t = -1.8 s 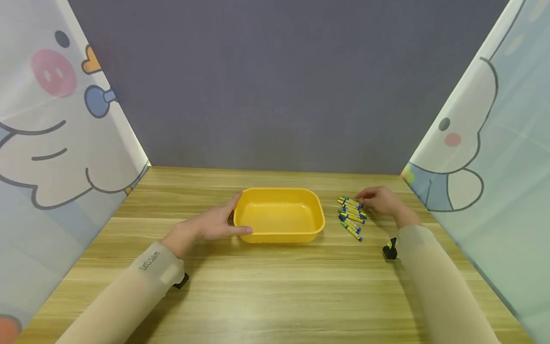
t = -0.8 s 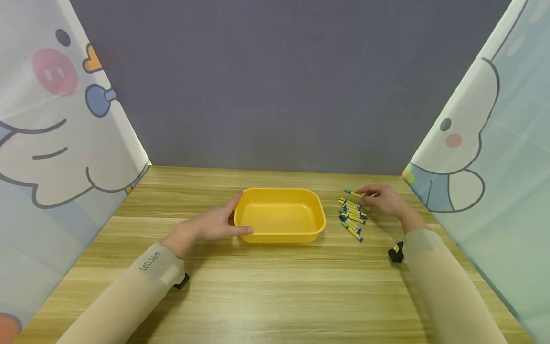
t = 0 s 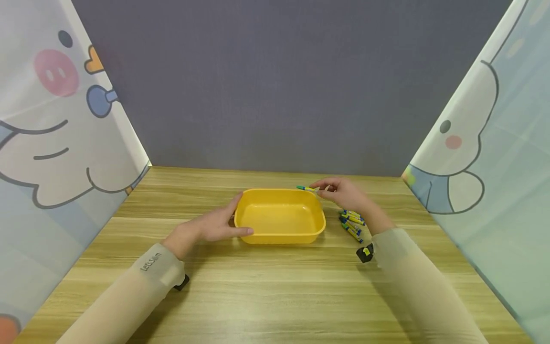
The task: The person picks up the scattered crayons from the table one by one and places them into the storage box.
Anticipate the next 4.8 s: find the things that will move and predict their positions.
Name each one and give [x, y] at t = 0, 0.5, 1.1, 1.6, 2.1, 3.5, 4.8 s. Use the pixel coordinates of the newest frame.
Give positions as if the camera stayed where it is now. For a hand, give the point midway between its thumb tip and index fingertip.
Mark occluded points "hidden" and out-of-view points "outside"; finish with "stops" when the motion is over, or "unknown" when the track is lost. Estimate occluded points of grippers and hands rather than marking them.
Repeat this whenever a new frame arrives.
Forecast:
green crayon in yellow wrapper: [307, 189] [271, 195] [254, 204] [257, 215] stops
right hand: [315, 191] [276, 197] [258, 205] [260, 216] [260, 213] [298, 188] [364, 207]

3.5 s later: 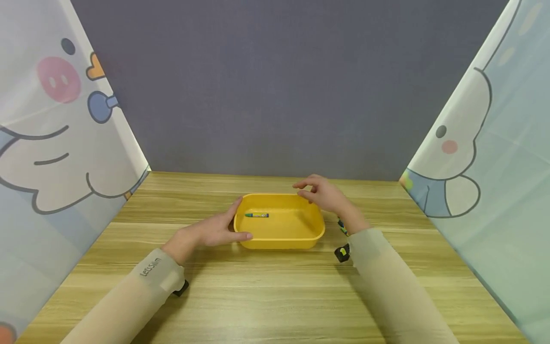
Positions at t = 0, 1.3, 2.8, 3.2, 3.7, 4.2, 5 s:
yellow-green crayon in yellow wrapper: hidden [353, 208] [304, 197] [274, 207] [255, 215] [258, 220] [256, 219]
right hand: [297, 191] [363, 211] [311, 200] [278, 209] [257, 216] [260, 222] [260, 222]

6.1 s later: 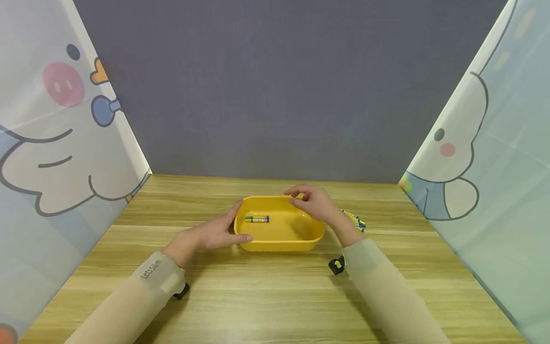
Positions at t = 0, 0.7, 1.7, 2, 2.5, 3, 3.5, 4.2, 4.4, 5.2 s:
yellow crayon in yellow wrapper: [349, 214] [349, 214] [351, 214] [350, 210] [329, 201] [298, 201] [269, 211] [255, 222] stops
right hand: [287, 199] [352, 208] [363, 217] [359, 213] [336, 204] [304, 205] [274, 214] [255, 223] stops

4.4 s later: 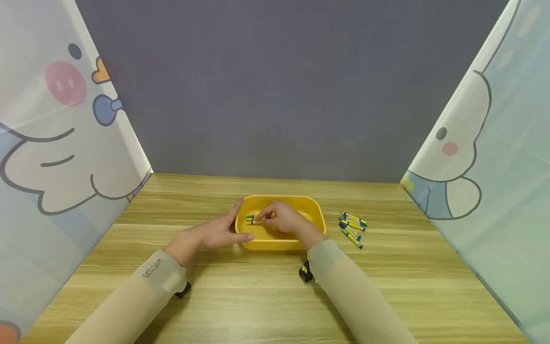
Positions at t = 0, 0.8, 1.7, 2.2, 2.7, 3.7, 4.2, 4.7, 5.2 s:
yellow-wrapped crayon with blue bands: [354, 218] [354, 218] [354, 218] [354, 218] [354, 218] [349, 207] [318, 199] [281, 208] [258, 217]
right hand: [258, 225] [258, 225] [289, 209] [343, 208] [361, 218] [355, 210] [322, 201] [284, 211] [259, 219]

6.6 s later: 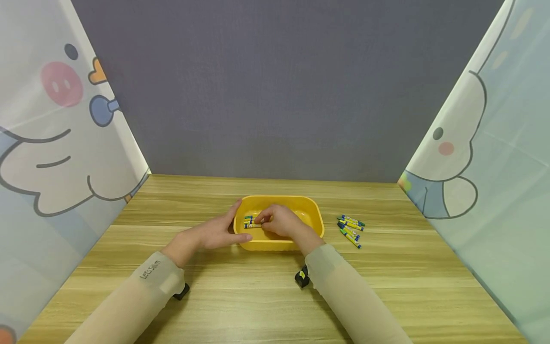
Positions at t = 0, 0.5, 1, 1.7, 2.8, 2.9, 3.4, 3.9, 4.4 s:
dark green crayon in yellow wrapper: [353, 220] [353, 220] [353, 220] [353, 220] [364, 222] [364, 222] [359, 214] [326, 202] [283, 214]
right hand: [256, 228] [260, 218] [310, 210] [358, 220] [372, 223] [372, 224] [366, 217] [331, 206] [285, 218]

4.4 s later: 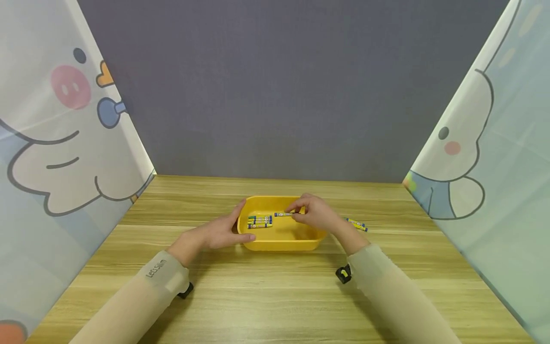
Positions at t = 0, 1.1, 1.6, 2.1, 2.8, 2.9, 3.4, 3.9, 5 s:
dark green crayon in yellow wrapper: [286, 214] [261, 228] stops
yellow-wrapped crayon with blue ends: [358, 226] [358, 226] [358, 226] [358, 226] [358, 226] [358, 226] [357, 225] [355, 224] [370, 231]
right hand: [288, 218] [260, 232] [262, 233] [261, 232] [264, 220] [269, 216] [331, 209] [363, 228] [381, 237]

